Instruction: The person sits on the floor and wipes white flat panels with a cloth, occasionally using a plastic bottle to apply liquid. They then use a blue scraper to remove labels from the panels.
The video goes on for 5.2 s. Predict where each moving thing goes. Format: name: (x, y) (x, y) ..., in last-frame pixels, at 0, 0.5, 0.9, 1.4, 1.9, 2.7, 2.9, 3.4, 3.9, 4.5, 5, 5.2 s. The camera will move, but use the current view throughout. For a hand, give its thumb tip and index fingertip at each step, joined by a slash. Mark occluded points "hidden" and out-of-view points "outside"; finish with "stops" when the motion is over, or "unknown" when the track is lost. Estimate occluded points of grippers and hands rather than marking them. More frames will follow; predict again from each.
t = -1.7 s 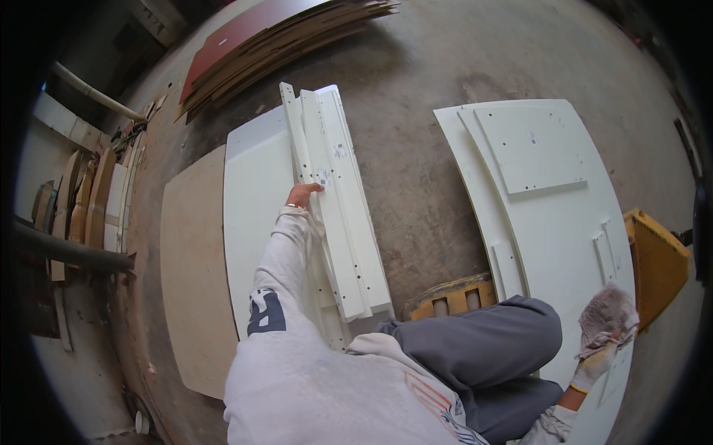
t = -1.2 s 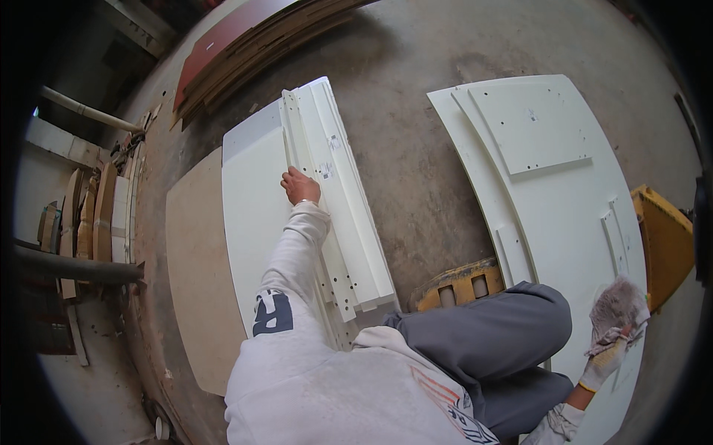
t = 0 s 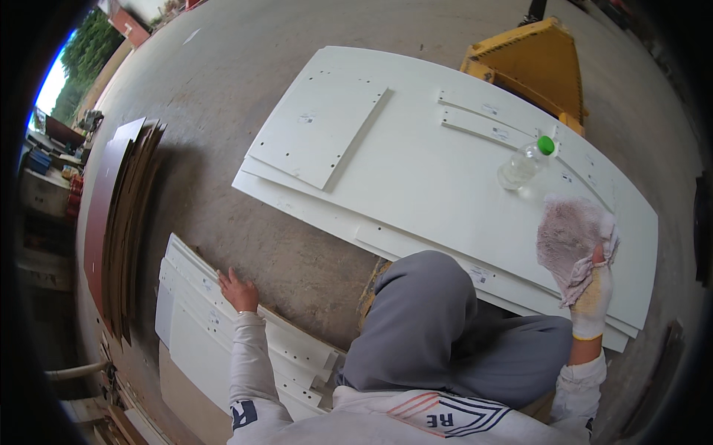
pinkish wiping cloth: (574, 243) (582, 267) (587, 288) (586, 295) (589, 301) (560, 270) (561, 268) (579, 291) (570, 255) stops
clear plastic bottle with green cap: (524, 166) (524, 166) (437, 132) (390, 115) (390, 115) (371, 109) (383, 111) stops
short white labeled slat: (488, 110) (488, 110) (488, 110) (488, 110) (497, 145) (474, 194) (474, 194) (473, 196) (473, 204) stops
short white labeled slat: (492, 131) (492, 131) (492, 131) (492, 131) (492, 162) (471, 220) (471, 220) (471, 222) (467, 228) stops
teal hand scraper: hidden hidden hidden hidden hidden hidden hidden hidden (538, 339) (520, 368) (560, 272) (531, 223)
left hand: (247, 281)/(231, 267) (482, 181)/(477, 141) (426, 143)/(415, 128) (440, 149)/(433, 132) (471, 153)/(470, 132) (373, 129)/(354, 113) (451, 183)/(455, 165) (485, 206)/(494, 187) (482, 199)/(496, 186) (482, 210)/(498, 194) (436, 213)/(447, 193) (438, 217)/(449, 198)
right hand: (600, 246)/(593, 256) (606, 290)/(600, 271) (605, 309)/(597, 291) (610, 306)/(601, 288) (609, 314)/(600, 295) (580, 279)/(572, 262) (578, 288)/(575, 271) (572, 306)/(573, 301) (557, 307)/(570, 295) (515, 361)/(514, 374) (551, 296)/(567, 278) (535, 248)/(532, 228)

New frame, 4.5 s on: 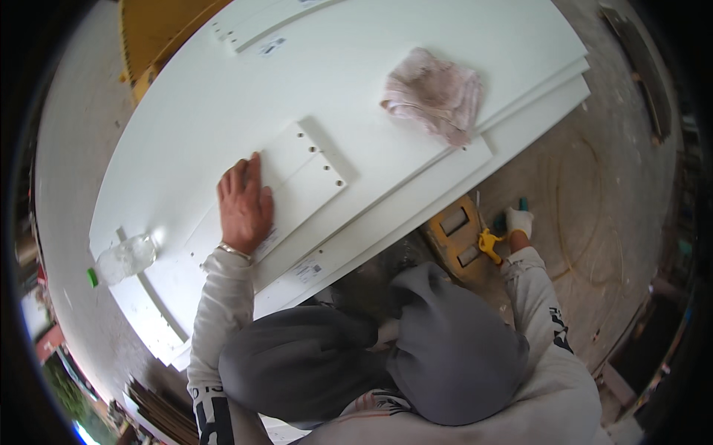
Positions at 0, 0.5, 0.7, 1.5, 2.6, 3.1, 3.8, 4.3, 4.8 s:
teal hand scraper: (520, 209) (429, 136) (308, 141) (283, 148) (247, 164) (270, 146) (258, 159) (266, 157) (255, 159)
left hand: (265, 189)/(256, 153) (242, 253)/(224, 227) (247, 254)/(230, 228) (246, 257)/(231, 231) (251, 256)/(235, 228) stops
right hand: (509, 208)/(522, 215) (458, 167)/(452, 124) (361, 146)/(327, 131) (339, 140)/(306, 139) (298, 149)/(265, 153) (323, 140)/(293, 138) (310, 146)/(281, 145) (314, 147)/(292, 143) (301, 150)/(282, 147)

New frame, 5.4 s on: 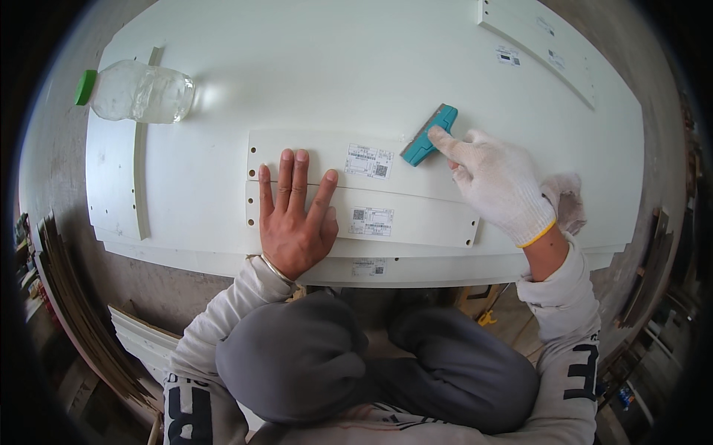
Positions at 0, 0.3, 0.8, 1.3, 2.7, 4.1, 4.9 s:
teal hand scraper: (432, 137) (408, 131) (351, 125) (282, 124) (275, 148) (287, 53) (444, 167)
left hand: (318, 209)/(331, 168) (323, 209)/(333, 170) (331, 216)/(339, 181) (339, 218)/(342, 192) (351, 213)/(355, 194) (345, 206)/(348, 184) (274, 111)/(255, 129)
right hand: (459, 162)/(434, 135) (440, 155)/(413, 130) (382, 145)/(361, 123) (307, 136)/(292, 123) (296, 170)/(286, 144) (306, 81)/(300, 55) (450, 199)/(457, 159)

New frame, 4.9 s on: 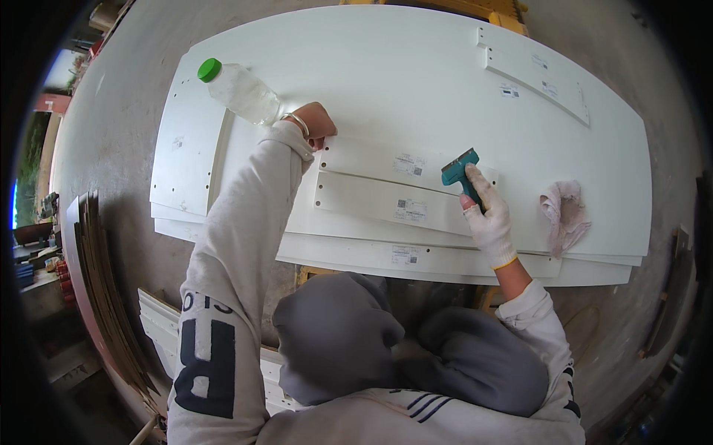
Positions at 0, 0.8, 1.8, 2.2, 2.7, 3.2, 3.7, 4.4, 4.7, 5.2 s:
short white labeled slat: (409, 166) (409, 166) (409, 166) (422, 168) (427, 169) (432, 171) (432, 173) (461, 137) (483, 145) (486, 144)
short white labeled slat: (407, 207) (407, 207) (407, 207) (408, 213) (400, 225) stops
teal hand scraper: (462, 172) (536, 241) (516, 239) (502, 236) (508, 225) (502, 246) (506, 221) (516, 172) (506, 173) (501, 193)
left hand: (338, 130)/(323, 142) (266, 280)/(260, 276) (390, 223)/(407, 180) (387, 230)/(405, 187) (398, 228)/(415, 184) (421, 228)/(443, 200) (405, 206)/(431, 184) (435, 187)/(438, 138) (467, 211)/(462, 166) (459, 218)/(471, 174)
right hand: (468, 199)/(471, 165) (528, 253)/(542, 229) (509, 260)/(521, 235) (503, 261)/(510, 233) (514, 246)/(516, 218) (506, 266)/(509, 240) (524, 242)/(510, 217) (518, 204)/(521, 172) (509, 203)/(512, 172) (500, 223)/(506, 193)

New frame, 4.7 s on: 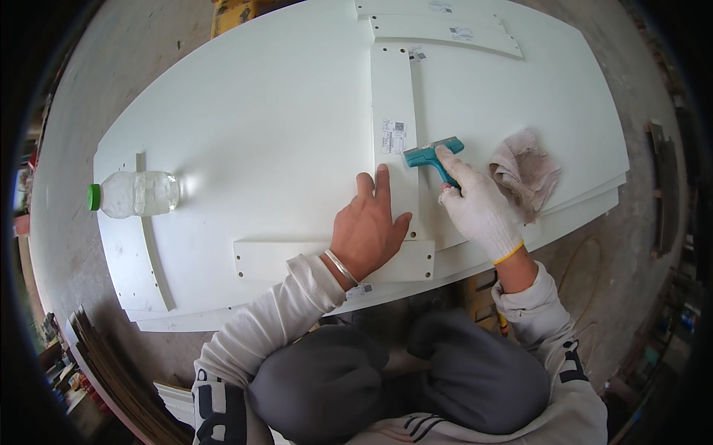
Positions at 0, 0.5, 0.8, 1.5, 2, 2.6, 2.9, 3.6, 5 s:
short white labeled slat: (393, 137) (396, 135) (396, 135) (396, 135) (396, 135) (395, 132) (310, 149) (303, 188) (301, 185)
teal hand scraper: (435, 156) (436, 182) (430, 153) (413, 110) (396, 53) (406, 87) (410, 109) (398, 180) (462, 157)
left hand: (403, 217)/(380, 168) (400, 226)/(393, 175) stops
right hand: (449, 190)/(442, 152) (446, 216)/(443, 179) (436, 184)/(436, 151) (423, 122)/(421, 100) (411, 66)/(410, 52) (419, 104)/(415, 79) (419, 137)/(416, 104) (406, 220)/(406, 179) (458, 193)/(468, 153)

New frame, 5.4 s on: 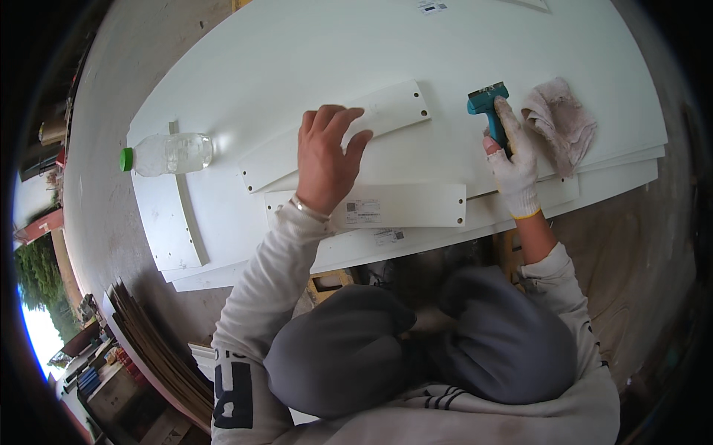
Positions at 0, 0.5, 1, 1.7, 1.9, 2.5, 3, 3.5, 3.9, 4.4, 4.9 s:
short white labeled slat: (364, 208) (363, 205) (362, 193) (364, 193) (363, 195) (367, 196) (354, 190) (351, 191) stops
teal hand scraper: (489, 103) (502, 109) (507, 107) (439, 125) (435, 125) (432, 123) (420, 128) (420, 123) (399, 140) (349, 200) (268, 219)
left hand: (362, 137)/(360, 118) (434, 211)/(434, 207) (392, 215)/(394, 180) (376, 217)/(353, 178) (370, 218)/(345, 181) (337, 260)/(319, 231) (335, 251)/(322, 218) (370, 250)/(374, 218) (415, 253)/(430, 226) (452, 224)/(460, 207) (448, 201)/(451, 171)
right hand: (488, 140)/(498, 101) (500, 140)/(510, 103) (505, 137)/(513, 99) (451, 157)/(443, 119) (448, 156)/(439, 120) (443, 158)/(436, 120) (432, 162)/(424, 124) (433, 158)/(426, 118) (425, 173)/(401, 135) (390, 207)/(354, 195) (299, 218)/(273, 209)

